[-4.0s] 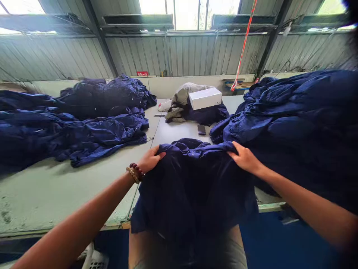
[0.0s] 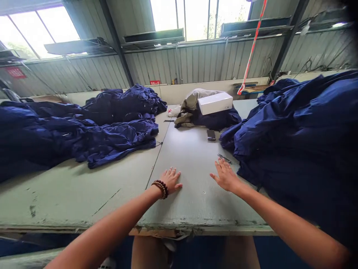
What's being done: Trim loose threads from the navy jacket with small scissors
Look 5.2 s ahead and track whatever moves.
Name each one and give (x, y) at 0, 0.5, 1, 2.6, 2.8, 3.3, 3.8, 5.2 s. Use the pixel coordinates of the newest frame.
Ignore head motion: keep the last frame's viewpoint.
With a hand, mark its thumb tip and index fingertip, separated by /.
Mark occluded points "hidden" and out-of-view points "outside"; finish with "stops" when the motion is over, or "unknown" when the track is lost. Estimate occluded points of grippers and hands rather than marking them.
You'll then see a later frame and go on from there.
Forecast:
navy jacket: (117, 142) (117, 142) hidden (172, 188) (174, 186) (187, 183) (195, 184) (193, 177)
left hand: (182, 185)/(181, 173) (151, 168)/(149, 159) unknown
right hand: (212, 174)/(215, 162) (172, 164)/(177, 156) (163, 159)/(170, 152) (196, 179)/(200, 164) (198, 185)/(203, 171) (206, 194)/(211, 181) (228, 160)/(230, 160) (224, 154)/(222, 155)

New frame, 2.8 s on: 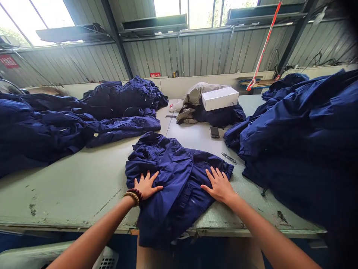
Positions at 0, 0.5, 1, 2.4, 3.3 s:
navy jacket: (175, 183) (187, 179) (196, 181) (194, 174) (195, 180)
small black scissors: (229, 158) (229, 158) (228, 157) (231, 154) (221, 158)
left hand: (162, 187)/(158, 173) (169, 164)/(176, 160) (183, 177)/(175, 161) (166, 184)/(166, 181) (204, 163)/(201, 161)
right hand: (202, 185)/(207, 170) (211, 195)/(215, 181) (232, 159)/(234, 159) (230, 155)/(228, 155) (211, 162)/(214, 158)

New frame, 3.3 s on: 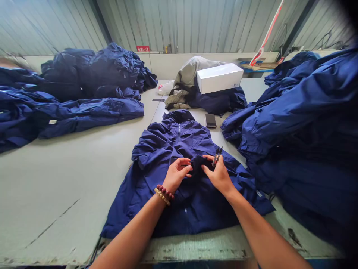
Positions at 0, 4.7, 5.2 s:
small black scissors: (216, 158) hidden (219, 145)
left hand: (194, 167)/(190, 161) (135, 158)/(138, 159) (136, 190)/(145, 172)
right hand: (203, 164)/(208, 157) (213, 176)/(211, 163) (214, 141)/(210, 141)

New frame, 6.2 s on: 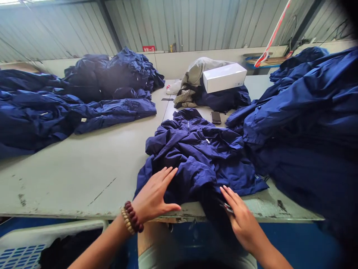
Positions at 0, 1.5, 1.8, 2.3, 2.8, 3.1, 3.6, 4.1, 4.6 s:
navy jacket: (199, 161) (196, 163) (199, 164) (199, 163) (198, 163) (198, 164) (199, 169) (203, 171) (200, 169)
small black scissors: (227, 207) (223, 193) (223, 216) (238, 213) (237, 213) (236, 212) (223, 206) (245, 191) (185, 182)
left hand: (181, 205)/(179, 169) (201, 219)/(194, 172) (201, 225)/(195, 175) (202, 200)/(199, 179) (203, 205)/(198, 177) (204, 208)/(199, 179) (149, 177)/(149, 173) (158, 183)/(157, 182) (157, 175)/(158, 185)
right hand: (229, 206)/(221, 187) (222, 193)/(212, 183) (225, 216)/(210, 202) (231, 212)/(221, 203) (230, 211)/(220, 202) (230, 210)/(220, 202) (226, 210)/(217, 191) (241, 191)/(234, 181) (181, 182)/(174, 173)

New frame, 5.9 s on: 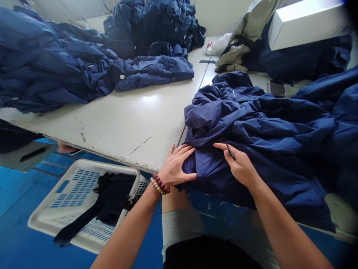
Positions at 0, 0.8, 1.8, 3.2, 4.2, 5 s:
navy jacket: (249, 142) (254, 149) (247, 146) stops
small black scissors: (230, 152) (224, 157) (231, 161) (229, 156) (220, 166) (220, 166)
left hand: (196, 175)/(197, 149) (199, 183)/(198, 149) (196, 176)/(200, 163) (204, 162)/(209, 153) (206, 164)/(211, 153) (206, 164)/(211, 153)
right hand: (223, 150)/(214, 145) (219, 157)/(209, 147) (225, 159)/(217, 151) (224, 160)/(226, 159) (215, 166)/(218, 166) (215, 166)/(218, 166)

